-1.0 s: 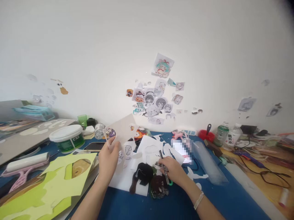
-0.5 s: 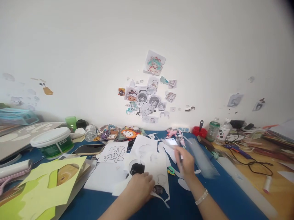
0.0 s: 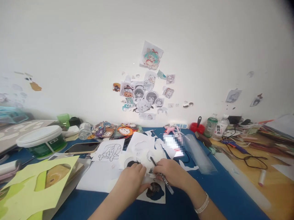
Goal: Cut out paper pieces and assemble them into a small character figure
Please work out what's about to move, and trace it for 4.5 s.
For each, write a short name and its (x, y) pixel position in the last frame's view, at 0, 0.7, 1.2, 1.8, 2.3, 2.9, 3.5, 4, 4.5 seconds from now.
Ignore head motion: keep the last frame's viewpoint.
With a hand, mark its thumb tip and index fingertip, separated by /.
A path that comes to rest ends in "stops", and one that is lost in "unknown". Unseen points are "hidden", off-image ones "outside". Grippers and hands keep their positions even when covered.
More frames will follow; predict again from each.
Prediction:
white card sheet with cut-out holes: (145, 177) (149, 176) (148, 174) (146, 175) (143, 170) (146, 155) (108, 127) (101, 126) (107, 126)
pen with black tip: (162, 175) (169, 162) (169, 159) (173, 155) hidden hidden (175, 167) stops
rounded black paper cutout: (132, 164) (132, 164) (132, 164) (132, 164) (132, 164) (132, 164) (132, 171) (127, 166) (129, 172)
left hand: (147, 184)/(145, 175) (148, 178)/(148, 162) (149, 181)/(151, 162) (151, 219)/(158, 175) (147, 195)/(152, 172) (136, 167)/(142, 162) (101, 143)/(105, 141) (95, 142)/(101, 140) (97, 145)/(102, 140)
right hand: (159, 175)/(156, 178) (173, 162)/(164, 164) (176, 161)/(166, 161) (177, 161)/(171, 161) (174, 161)/(170, 163) (164, 166)/(154, 163) (136, 207)/(132, 171) (138, 173)/(131, 166) (133, 182)/(133, 163)

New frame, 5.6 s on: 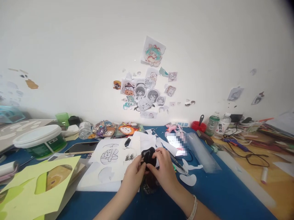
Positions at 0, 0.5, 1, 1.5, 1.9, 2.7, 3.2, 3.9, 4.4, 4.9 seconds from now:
rounded black paper cutout: (149, 156) (149, 161) (151, 167) (147, 170) (148, 166) (146, 167) (149, 172) (153, 175) (149, 165) (148, 164)
left hand: (147, 162)/(149, 157) (147, 165)/(150, 163) (148, 163)/(150, 163) (145, 161)/(144, 166) (153, 165)/(149, 158) (147, 174)/(151, 164) (148, 176)/(153, 170) (157, 182)/(160, 173) (151, 158)/(156, 168) (146, 155)/(153, 162)
right hand: (152, 162)/(153, 159) (154, 160)/(151, 162) (159, 154)/(156, 158) (152, 161)/(149, 161) (154, 158)/(153, 161) (149, 168)/(149, 160) (154, 159)/(155, 164) (169, 147)/(165, 149) (156, 163)/(157, 163) (163, 154)/(159, 155)

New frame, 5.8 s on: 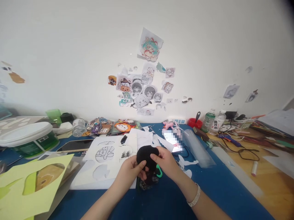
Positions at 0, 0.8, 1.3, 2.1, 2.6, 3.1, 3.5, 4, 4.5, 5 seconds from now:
rounded black paper cutout: (147, 157) (156, 148) stops
brown spiky hair cutout: hidden (150, 171) (147, 163) (142, 160) (141, 159) (143, 163) (148, 162) (146, 160) (146, 161) (146, 162)
left hand: (149, 160)/(146, 165) (144, 177)/(154, 164) (144, 164)/(146, 158) (140, 159)/(141, 154) (139, 159)/(140, 156) (143, 157)/(146, 161) (149, 161)/(148, 168) (145, 161)/(145, 164) stops
right hand: (150, 155)/(149, 154) (159, 148)/(157, 149) (151, 163)/(149, 157) (157, 160)/(156, 163) (159, 149)/(158, 153) (157, 156)/(152, 154) (154, 162)/(148, 160) (149, 161)/(147, 160) (150, 161)/(147, 162) (150, 160)/(147, 162)

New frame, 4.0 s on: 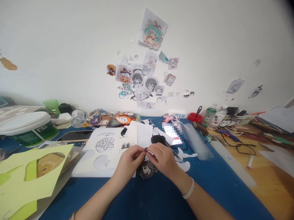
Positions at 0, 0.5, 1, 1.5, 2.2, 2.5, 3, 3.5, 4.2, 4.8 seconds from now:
left hand: (145, 152)/(145, 155) (144, 154)/(145, 158) (145, 153)/(146, 157) (144, 153)/(146, 158) (145, 152)/(146, 157) (144, 151)/(145, 157) (141, 153)/(141, 161) (142, 154)/(142, 161) (143, 154)/(143, 160) (144, 150)/(144, 159)

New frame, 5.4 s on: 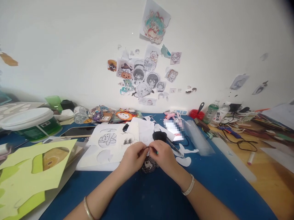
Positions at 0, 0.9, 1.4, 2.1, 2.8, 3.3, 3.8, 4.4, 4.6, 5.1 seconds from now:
brown spiky hair cutout: (148, 149) (146, 150) (143, 150) (142, 152) (142, 150) (135, 139) (130, 135) (139, 143) (142, 151) (143, 145)
long brown paper strip cutout: hidden hidden hidden hidden hidden (122, 169) (123, 165) (146, 147) (148, 141) (147, 142)
left hand: (147, 148)/(145, 156) (150, 149)/(147, 151) (145, 144)/(145, 152) (143, 157)/(145, 152) (140, 155)/(142, 150) (132, 145)/(137, 135) (126, 142)/(131, 133) (136, 144)/(141, 145) (144, 146)/(144, 152) (145, 147)/(147, 154)
right hand: (153, 147)/(150, 150) (153, 146)/(151, 149) (164, 134)/(163, 138) (160, 144)/(160, 147) (153, 160)/(156, 161) (146, 155)/(144, 145) (128, 191)/(119, 183) (152, 141)/(150, 137) (156, 138)/(154, 135) (149, 146)/(146, 144)

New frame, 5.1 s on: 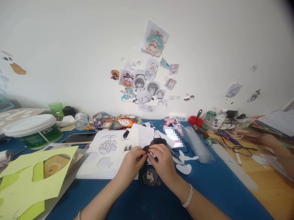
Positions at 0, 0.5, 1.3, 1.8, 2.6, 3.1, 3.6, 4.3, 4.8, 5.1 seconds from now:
brown spiky hair cutout: (144, 152) (145, 154) (140, 149) (138, 148) (145, 148) (145, 145) (148, 145) (147, 152) (144, 152) (147, 154)
long brown paper strip cutout: (147, 149) (148, 150) (144, 143) (155, 142) stops
left hand: (146, 154)/(148, 161) (145, 155)/(147, 160) (139, 147)/(138, 153) (137, 150)/(140, 147) (143, 151)/(142, 146) (150, 155)/(150, 156) (146, 152)/(145, 163) (145, 158)/(144, 165) (144, 159)/(143, 165) (146, 160)/(146, 165)
right hand: (150, 153)/(147, 151) (156, 150)/(151, 151) (156, 153)/(153, 146) (162, 145)/(157, 147) (155, 148)/(151, 150) (151, 154)/(148, 151) (151, 153)/(147, 153) (150, 154)/(148, 157) (150, 156)/(148, 160) (151, 156)/(148, 157)

